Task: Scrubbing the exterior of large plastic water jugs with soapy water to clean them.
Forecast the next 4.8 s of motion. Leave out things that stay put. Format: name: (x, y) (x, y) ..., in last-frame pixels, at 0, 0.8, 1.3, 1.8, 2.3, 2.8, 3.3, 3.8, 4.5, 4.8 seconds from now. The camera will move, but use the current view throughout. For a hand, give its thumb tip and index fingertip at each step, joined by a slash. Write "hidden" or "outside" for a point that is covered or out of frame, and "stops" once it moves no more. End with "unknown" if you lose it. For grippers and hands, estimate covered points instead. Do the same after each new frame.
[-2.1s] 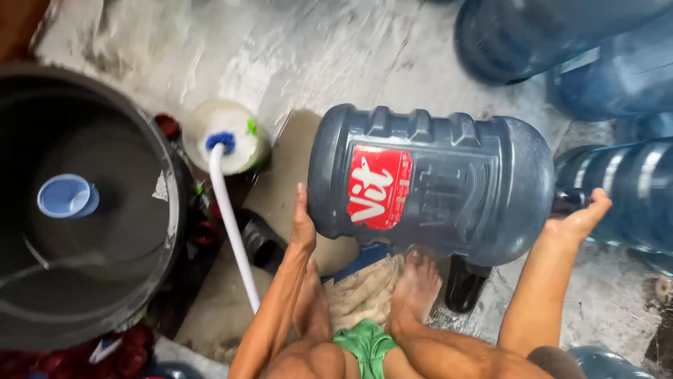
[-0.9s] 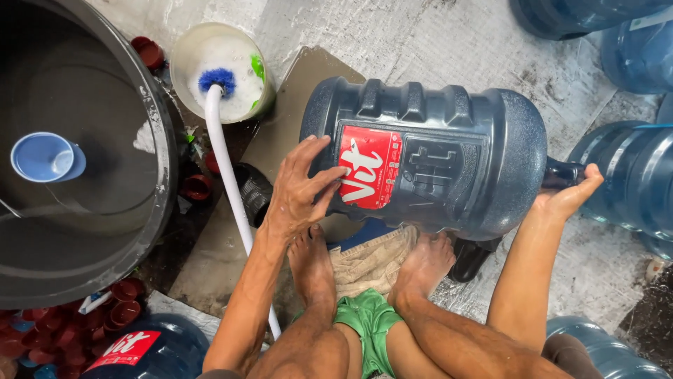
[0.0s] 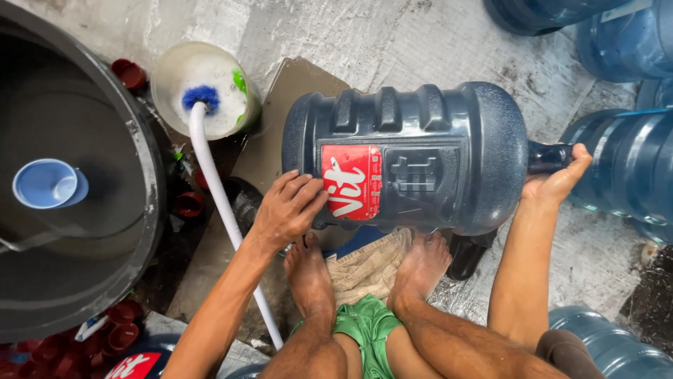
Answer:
large blue water jug with red Vit label: (408, 159) (407, 155) (409, 150) (409, 152) (411, 152) (400, 161) (396, 166) (396, 169) (396, 171) (393, 174)
left hand: (324, 199)/(324, 194) (327, 193)/(326, 189) (325, 179)/(328, 173) (312, 181)/(332, 184) (325, 186)/(332, 178) (315, 174)/(304, 159) (306, 181)/(295, 167) (295, 174)/(292, 177) (303, 178)/(301, 177) (303, 181)/(292, 179)
right hand: (581, 145)/(562, 152) (580, 138)/(563, 139) (580, 132)/(561, 130) (578, 134)/(559, 134) (577, 135)/(561, 135) (570, 176)/(558, 167) (569, 188)/(557, 191) (569, 191)/(555, 195) stops

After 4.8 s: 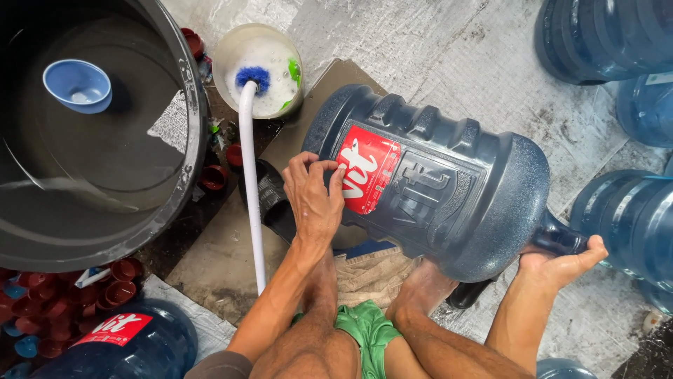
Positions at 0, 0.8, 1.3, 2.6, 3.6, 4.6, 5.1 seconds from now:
large blue water jug with red Vit label: (428, 182) (427, 181) (426, 182) (434, 176) (435, 171) stops
left hand: (342, 171)/(332, 167) (342, 170)/(333, 169) (342, 171)/(338, 172) (276, 222)/(278, 240) (355, 176)/(353, 177) (296, 205)/(276, 225) (376, 190)/(369, 178)
right hand: (598, 236)/(579, 233) (598, 235)/(578, 230) (601, 239)/(580, 225) (583, 229)/(568, 225) (584, 225)/(570, 230) (582, 227)/(568, 232) (586, 222)/(573, 230)

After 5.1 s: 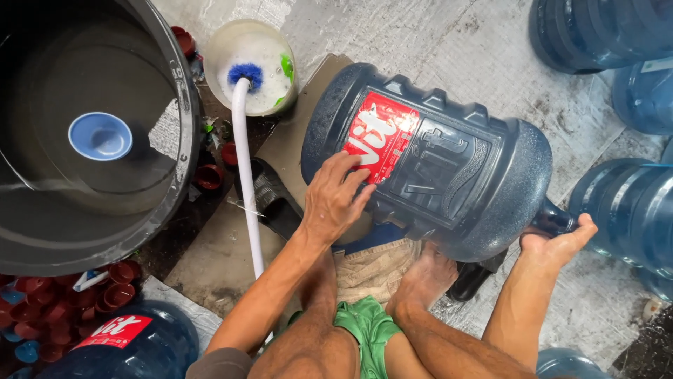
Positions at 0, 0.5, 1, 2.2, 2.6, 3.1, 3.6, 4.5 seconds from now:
large blue water jug with red Vit label: (429, 162) (429, 163) (427, 163) (456, 159) (456, 155) stops
left hand: (372, 185)/(364, 173) (371, 186)/(368, 173) (376, 181)/(370, 177) (392, 131)/(362, 92) stops
right hand: (584, 211)/(571, 220) (585, 209)/(570, 215) (586, 206)/(574, 211) (466, 174)/(472, 167) (421, 176)/(426, 173) (417, 178)/(423, 159) (430, 159)/(427, 156) (412, 169)/(426, 156)

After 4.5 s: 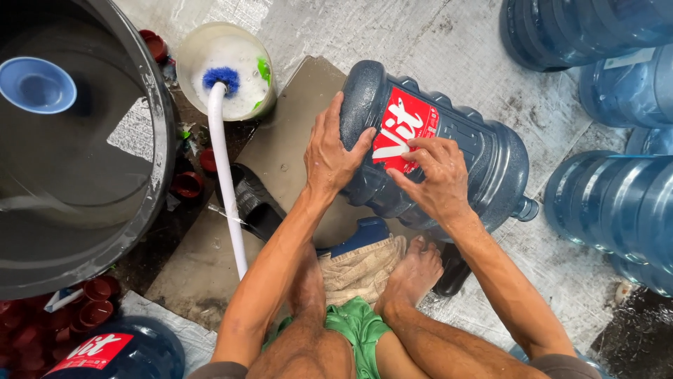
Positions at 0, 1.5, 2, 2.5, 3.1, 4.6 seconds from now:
right hand: (393, 168)/(406, 155) (387, 171)/(394, 159) (394, 160)/(400, 159) (390, 171)/(396, 162) (396, 160)/(405, 159) (392, 153)/(398, 151)

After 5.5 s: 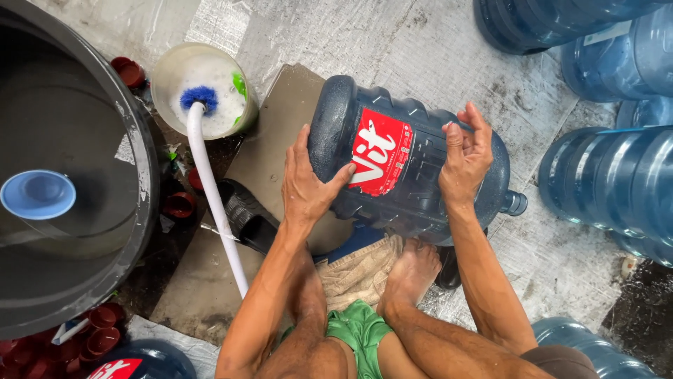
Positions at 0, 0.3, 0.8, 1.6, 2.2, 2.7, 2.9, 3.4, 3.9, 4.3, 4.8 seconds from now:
large blue water jug with red Vit label: (409, 162) (406, 163) (406, 144) (412, 140) (419, 143) stops
left hand: (353, 170)/(305, 127) (314, 173)/(293, 145) (234, 213)/(214, 213) (197, 260)/(160, 255) (349, 143)/(327, 104) (348, 142)/(328, 106) (349, 145)/(327, 109) (347, 146)/(326, 110) (349, 149)/(325, 114) (350, 147)/(327, 112) (350, 144)/(326, 107)
right hand: (454, 125)/(468, 107) (417, 136)/(429, 129) (396, 137)/(406, 120) (376, 146)/(388, 130) (378, 136)/(386, 128) (377, 141)/(384, 129) (380, 152)/(387, 125) (372, 149)/(388, 126) (373, 154)/(385, 130) (377, 154)/(388, 127) (446, 120)/(438, 128)

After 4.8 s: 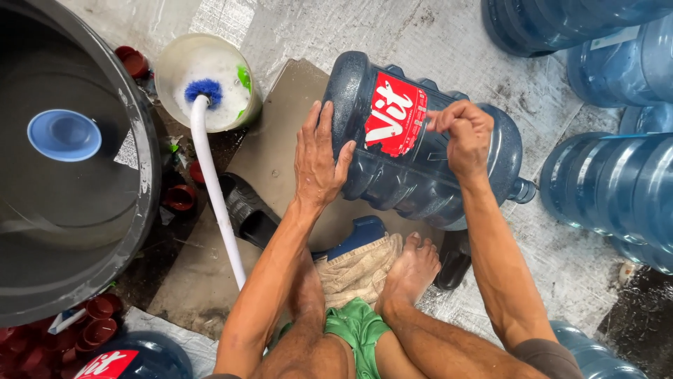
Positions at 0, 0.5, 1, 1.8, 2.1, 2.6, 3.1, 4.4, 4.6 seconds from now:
large blue water jug with red Vit label: (421, 143) (425, 141) (422, 143) (402, 147) (399, 144) (405, 139) (416, 143) (432, 134) (436, 137)
small soapy scrubbing pad: hidden hidden hidden hidden hidden hidden hidden (438, 114) (435, 86)
left hand: (353, 141)/(330, 103) (355, 141)/(332, 103) (356, 139)/(331, 102) (95, 136)/(69, 140) (106, 164)/(112, 169) (246, 89)/(246, 83) (250, 97)/(240, 100) (431, 148)/(435, 108) (438, 115)/(445, 83)
right hand: (450, 120)/(442, 128) (391, 153)/(397, 132) (403, 153)/(401, 143) (408, 135)/(414, 113) (408, 130)/(418, 108) (417, 122)/(418, 104) (422, 126)/(418, 109) (481, 99)/(468, 78) (512, 109)/(494, 77)

